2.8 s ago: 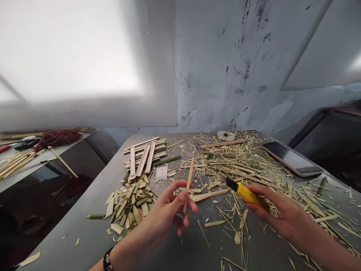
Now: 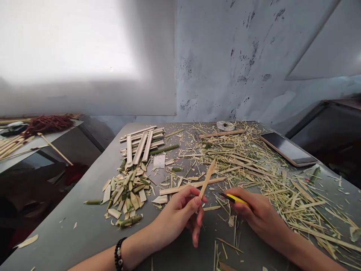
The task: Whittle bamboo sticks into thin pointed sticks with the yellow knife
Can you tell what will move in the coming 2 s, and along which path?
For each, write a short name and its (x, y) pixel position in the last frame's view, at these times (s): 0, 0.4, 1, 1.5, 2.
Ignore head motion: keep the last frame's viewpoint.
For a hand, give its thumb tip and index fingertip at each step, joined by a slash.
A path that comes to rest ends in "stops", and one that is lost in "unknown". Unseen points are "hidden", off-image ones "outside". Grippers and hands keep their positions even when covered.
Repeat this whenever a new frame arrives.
yellow utility knife: (237, 199) (232, 200) (231, 200) stops
tan pointed bamboo stick: (207, 180) (216, 183) (212, 183) (208, 186) (208, 184)
left hand: (203, 195)/(205, 203) (206, 199)/(208, 210) (205, 198)/(206, 211) (205, 201)/(204, 212) (208, 201)/(201, 209)
right hand: (233, 204)/(223, 199) (230, 200)/(227, 207) (230, 201)/(226, 207) (229, 202)/(223, 204) (225, 201)/(236, 214)

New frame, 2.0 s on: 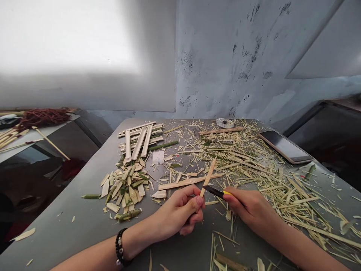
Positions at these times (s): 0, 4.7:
yellow utility knife: (227, 194) (230, 185)
tan pointed bamboo stick: (208, 179) (189, 179)
right hand: (224, 197)/(233, 209) (224, 187)/(231, 190)

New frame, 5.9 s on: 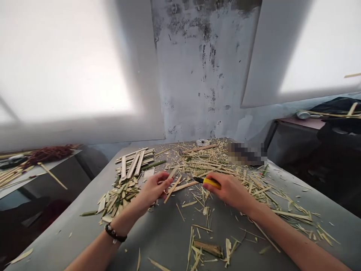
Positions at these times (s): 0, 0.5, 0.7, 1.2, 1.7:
yellow utility knife: (210, 182) (208, 190) (206, 193) (204, 197) (204, 196)
pale green bamboo stick: (171, 176) (181, 183) (180, 180) (179, 181) (186, 184)
left hand: (175, 180)/(175, 178) (182, 186)/(182, 183) (181, 187)/(185, 187) (179, 187)/(181, 186) (185, 190)/(187, 200)
right hand: (203, 184)/(207, 184) (201, 193)/(201, 188) (200, 197)/(200, 192) (202, 204)/(193, 186) (201, 202)/(199, 193)

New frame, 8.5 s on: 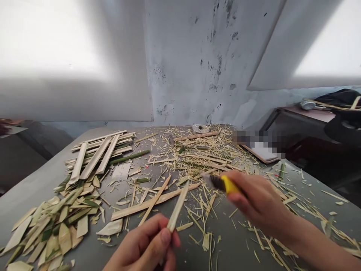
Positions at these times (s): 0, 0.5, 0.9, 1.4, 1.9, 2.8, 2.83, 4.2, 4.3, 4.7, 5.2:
yellow utility knife: (230, 186) (236, 162) (207, 211) (256, 146) (210, 212) (219, 195) (214, 202) (209, 182) (243, 152) (221, 185) (224, 189)
pale green bamboo stick: hidden hidden hidden (190, 219) (179, 206) (169, 199) (169, 197) (173, 211) (193, 225) (178, 206) (176, 213)
right hand: (227, 195)/(223, 190) (227, 172)/(233, 179) (202, 225)/(203, 204) (246, 152)/(256, 158) (203, 224)/(209, 209) (215, 207)/(225, 199) (210, 216)/(220, 206) (211, 182)/(225, 183) (232, 159)/(246, 168) (215, 194)/(224, 192) (216, 196)/(223, 192)

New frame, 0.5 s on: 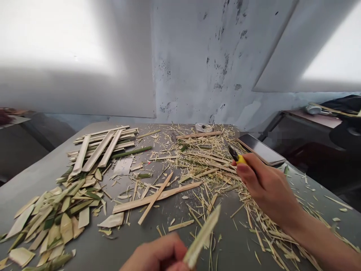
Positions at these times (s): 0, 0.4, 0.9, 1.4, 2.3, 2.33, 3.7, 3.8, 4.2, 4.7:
yellow utility knife: (242, 161) (210, 208) (264, 145) (214, 209) (224, 193) (219, 200) (213, 179) (249, 152) (226, 183) (229, 187)
pale green bamboo stick: hidden hidden (194, 215) (183, 202) (173, 194) (173, 192) (177, 205) (198, 220) (181, 202) (180, 208)
right hand: (233, 171)/(238, 177) (205, 222)/(206, 202) (253, 151)/(262, 158) (207, 221)/(212, 207) (220, 204)/(229, 197) (215, 213)/(224, 204) (215, 180)/(229, 181) (238, 158)/(251, 168) (219, 191)/(228, 191) (221, 194)/(227, 190)

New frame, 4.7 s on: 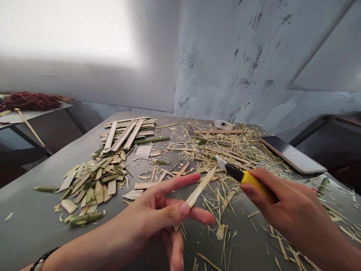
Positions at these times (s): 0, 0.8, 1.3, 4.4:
pale green bamboo stick: (198, 192) (196, 194) (190, 198) (192, 191)
left hand: (192, 201)/(201, 179) (192, 199)/(200, 189) (194, 206)/(185, 220) (194, 200)/(181, 213)

